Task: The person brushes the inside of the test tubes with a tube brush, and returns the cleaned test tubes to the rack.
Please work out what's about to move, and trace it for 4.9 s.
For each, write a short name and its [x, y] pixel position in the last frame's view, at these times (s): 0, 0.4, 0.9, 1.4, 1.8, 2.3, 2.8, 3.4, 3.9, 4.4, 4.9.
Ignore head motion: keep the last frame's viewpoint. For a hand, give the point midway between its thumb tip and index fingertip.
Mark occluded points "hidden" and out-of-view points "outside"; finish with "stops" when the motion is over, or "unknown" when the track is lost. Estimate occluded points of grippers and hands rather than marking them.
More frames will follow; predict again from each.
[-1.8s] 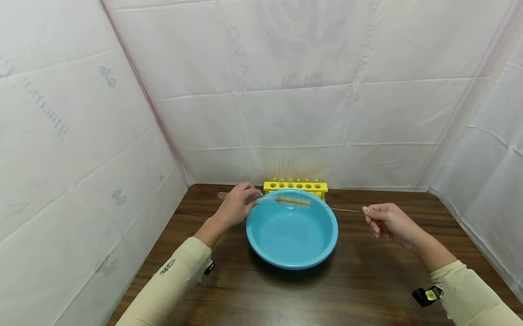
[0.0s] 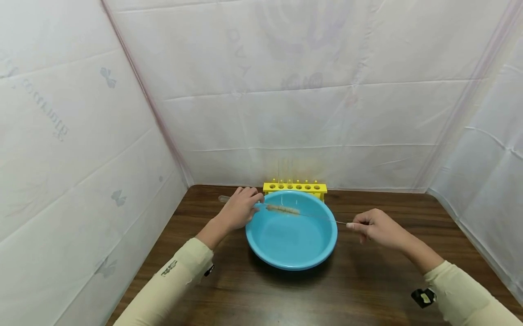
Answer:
wire test tube brush: [313, 216] [310, 220] [312, 220] [312, 216] [310, 215] [308, 214] [307, 215] stops
right hand: [348, 233] [345, 239] [344, 232] [346, 227] [343, 228] [343, 230] [341, 231] [339, 227] [335, 231] [332, 237] [341, 228]

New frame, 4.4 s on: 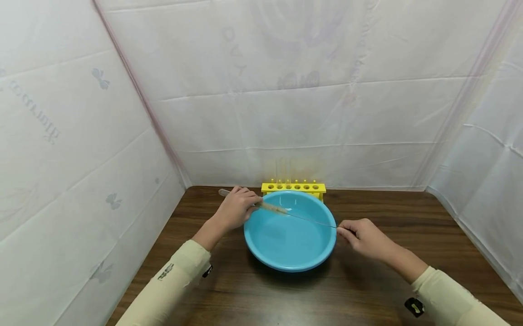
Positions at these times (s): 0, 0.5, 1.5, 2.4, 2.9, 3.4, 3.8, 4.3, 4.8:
wire test tube brush: [301, 217] [303, 216] [298, 220] [295, 214] [294, 211] [291, 211] [286, 211] [285, 212] [282, 216]
clear glass test tube: [247, 200] [249, 205] [251, 207] [253, 206] [253, 198] [258, 201] [260, 206] [261, 205] [263, 211]
left hand: [254, 205] [257, 210] [259, 213] [261, 211] [263, 203] [266, 208] [268, 211] [271, 210] [273, 218]
right hand: [332, 237] [340, 227] [331, 237] [326, 229] [324, 229] [320, 227] [318, 224] [316, 228] [311, 233]

